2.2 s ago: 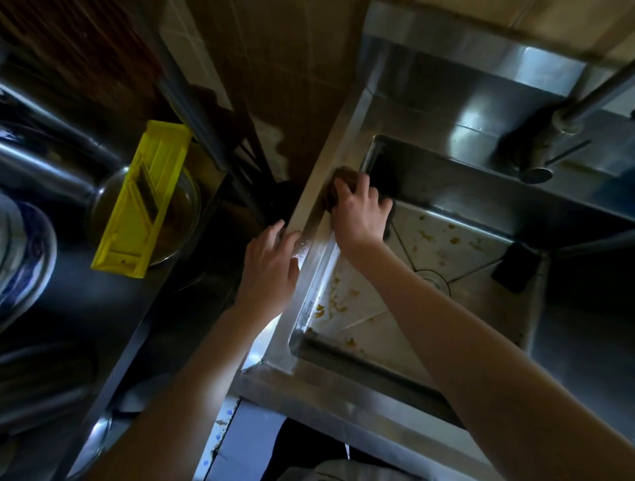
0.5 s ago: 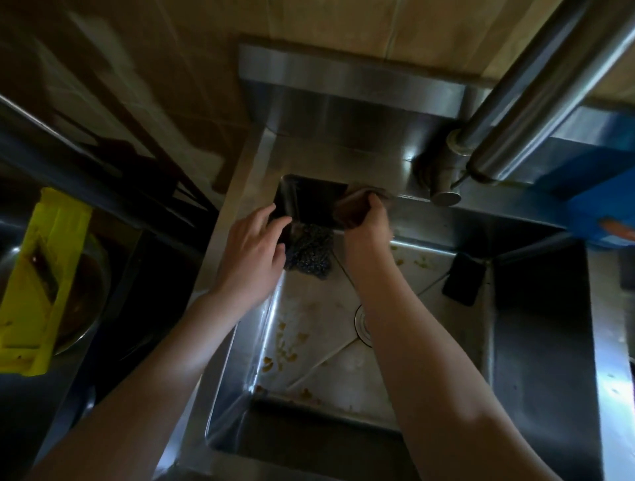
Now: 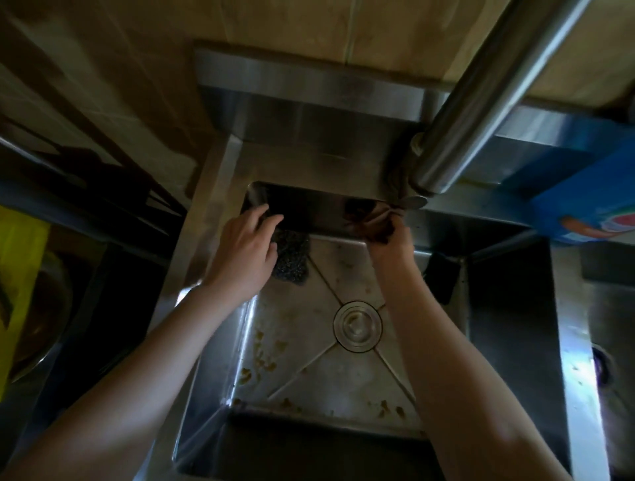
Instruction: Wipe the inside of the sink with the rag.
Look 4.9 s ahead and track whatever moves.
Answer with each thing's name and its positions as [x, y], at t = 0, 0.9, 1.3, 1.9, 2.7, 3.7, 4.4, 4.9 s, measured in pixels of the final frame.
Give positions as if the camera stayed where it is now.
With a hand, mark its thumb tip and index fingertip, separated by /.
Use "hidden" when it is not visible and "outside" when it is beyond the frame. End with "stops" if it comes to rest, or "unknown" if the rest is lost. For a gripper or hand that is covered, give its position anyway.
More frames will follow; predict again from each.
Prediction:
brown rag: [373, 221] [382, 234] [402, 233] [439, 251] [434, 183] [443, 189] [429, 191] [441, 187]
left hand: [272, 243]/[276, 216] [337, 219]/[346, 182] [345, 217]/[353, 189] [358, 213]/[360, 182] [368, 212]/[375, 184] [370, 218]/[377, 193] stops
right hand: [386, 215]/[387, 213] [387, 228]/[385, 226] [410, 235]/[405, 235] [449, 251]/[443, 243] [424, 202]/[424, 173] [443, 199]/[444, 180] [425, 199]/[428, 177] [434, 202]/[432, 177]

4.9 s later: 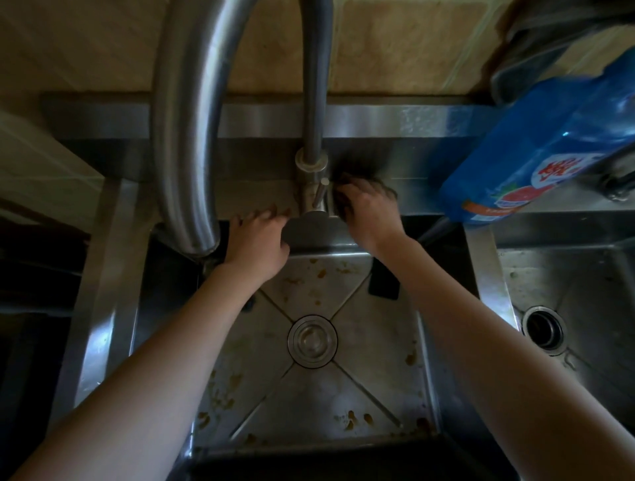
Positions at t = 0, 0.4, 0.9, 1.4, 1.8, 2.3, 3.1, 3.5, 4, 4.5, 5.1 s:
brown rag: [349, 192] [343, 200] [392, 191] [352, 200] [349, 251] [396, 317] [348, 206] [378, 284] [439, 343] [458, 417] [439, 301]
left hand: [285, 237]/[288, 210] [285, 238]/[290, 211] [288, 237]/[289, 213] [284, 249]/[292, 218] [266, 286]/[271, 251] [275, 341]/[282, 302] [276, 344]/[273, 303] [283, 381]/[281, 335] outside/[317, 433] outside outside
right hand: [344, 208]/[340, 184] [338, 213]/[326, 178] [386, 209]/[390, 179] [346, 229]/[334, 192] [349, 261]/[340, 231] [401, 331]/[380, 307] [353, 226]/[335, 200] [379, 290]/[359, 275] [442, 348]/[419, 330] [462, 424]/[451, 406] [439, 301]/[431, 295]

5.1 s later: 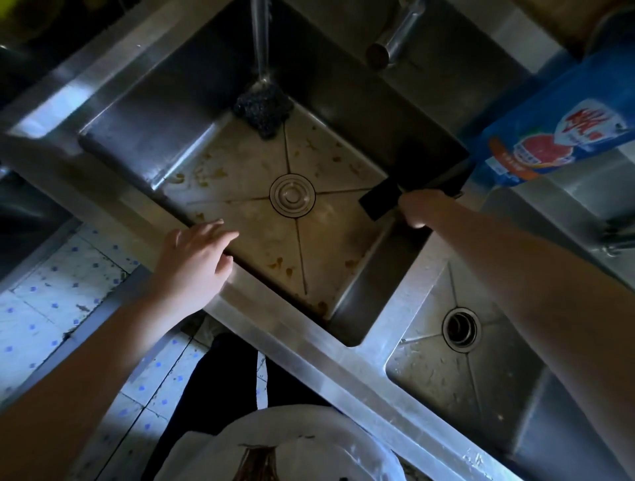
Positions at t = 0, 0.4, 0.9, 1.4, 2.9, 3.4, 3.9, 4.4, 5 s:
brown rag: [410, 216] [324, 308] [250, 259] [158, 188] [243, 259] [150, 156] [211, 68] [151, 142] [219, 130]
left hand: [225, 256]/[232, 231] [215, 245]/[223, 221] [155, 197]/[175, 180] [87, 133]/[108, 115] [142, 133]/[162, 117] [112, 92]/[129, 68] [110, 72]/[126, 55] [117, 71]/[135, 50] [171, 58]/[188, 36]
right hand: [410, 213]/[407, 211] [340, 304]/[339, 305] [236, 244]/[244, 264] [151, 187]/[152, 187] [231, 243]/[234, 259] [149, 146]/[147, 143] [214, 54]/[211, 52] [160, 133]/[156, 137] [223, 119]/[217, 123]

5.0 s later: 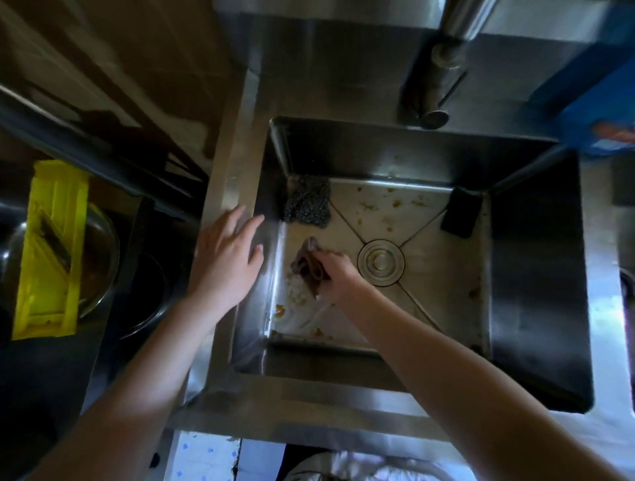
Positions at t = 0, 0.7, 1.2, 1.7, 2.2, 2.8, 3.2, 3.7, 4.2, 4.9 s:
brown rag: [309, 264] [448, 161] [398, 159] [363, 167] [444, 190] [354, 193] [425, 200] [356, 229] [386, 193] [345, 192]
left hand: [258, 245]/[257, 215] [330, 145]/[340, 109] [326, 144]/[340, 111] [323, 146]/[341, 113] [323, 145]/[341, 111] [325, 143]/[342, 109] [327, 142]/[342, 108] [326, 144]/[342, 108] stops
right hand: [306, 252]/[302, 258] [459, 152]/[453, 152] [412, 153]/[405, 149] [370, 160]/[365, 156] [442, 185]/[440, 183] [358, 215]/[345, 190] [415, 221]/[420, 198] [366, 247]/[347, 235] [388, 211]/[381, 189] [349, 215]/[337, 188]

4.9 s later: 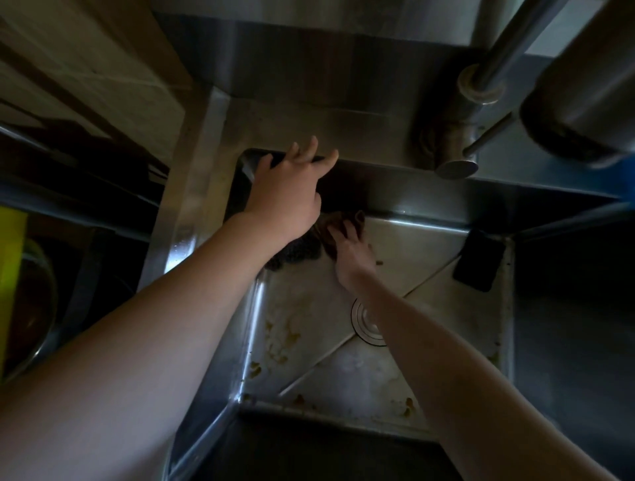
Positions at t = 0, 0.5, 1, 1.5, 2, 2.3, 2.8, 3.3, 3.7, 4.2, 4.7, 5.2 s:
brown rag: [340, 228] [360, 278] [364, 255] [367, 256] [291, 315] [275, 289] [296, 314] [288, 333] [273, 311] [253, 388] [272, 296] [252, 391]
left hand: [309, 186]/[336, 147] [311, 186]/[335, 141] [310, 186]/[336, 142] [312, 184]/[335, 141] [245, 268]/[259, 219] [202, 325]/[212, 276] [185, 379]/[189, 329] [176, 391]/[179, 342] [171, 430]/[166, 379] [159, 458]/[155, 411] outside/[144, 440] outside/[164, 476]
right hand: [344, 256]/[331, 223] [358, 303]/[350, 276] [366, 281]/[357, 252] [368, 286]/[358, 257] [309, 334]/[285, 324] [295, 301]/[268, 287] [321, 329]/[291, 315] [310, 352]/[283, 339] [294, 328]/[272, 311] [266, 410]/[252, 396] [281, 320]/[265, 299] [260, 411]/[250, 401]

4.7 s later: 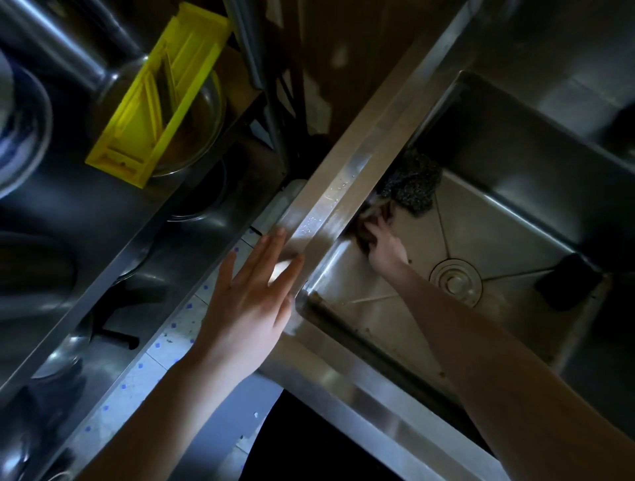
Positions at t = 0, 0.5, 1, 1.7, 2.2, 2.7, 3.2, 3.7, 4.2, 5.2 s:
brown rag: [372, 223] [326, 289] [386, 327] [378, 321] [403, 343] [337, 285] [444, 373] [379, 319] [425, 360] [439, 369]
left hand: [284, 295]/[292, 258] [296, 332]/[296, 293] [344, 375]/[338, 342] [359, 384]/[344, 349] [386, 399]/[369, 369] [382, 392]/[368, 368] [389, 396]/[370, 366] [437, 447]/[414, 401] [427, 428]/[410, 400] [419, 421]/[411, 396]
right hand: [372, 246]/[363, 224] [329, 307]/[319, 297] [410, 348]/[383, 328] [403, 338]/[374, 322] [426, 356]/[395, 341] [352, 308]/[331, 292] [478, 393]/[435, 379] [395, 340]/[370, 318] [448, 382]/[417, 364] [464, 400]/[430, 376]

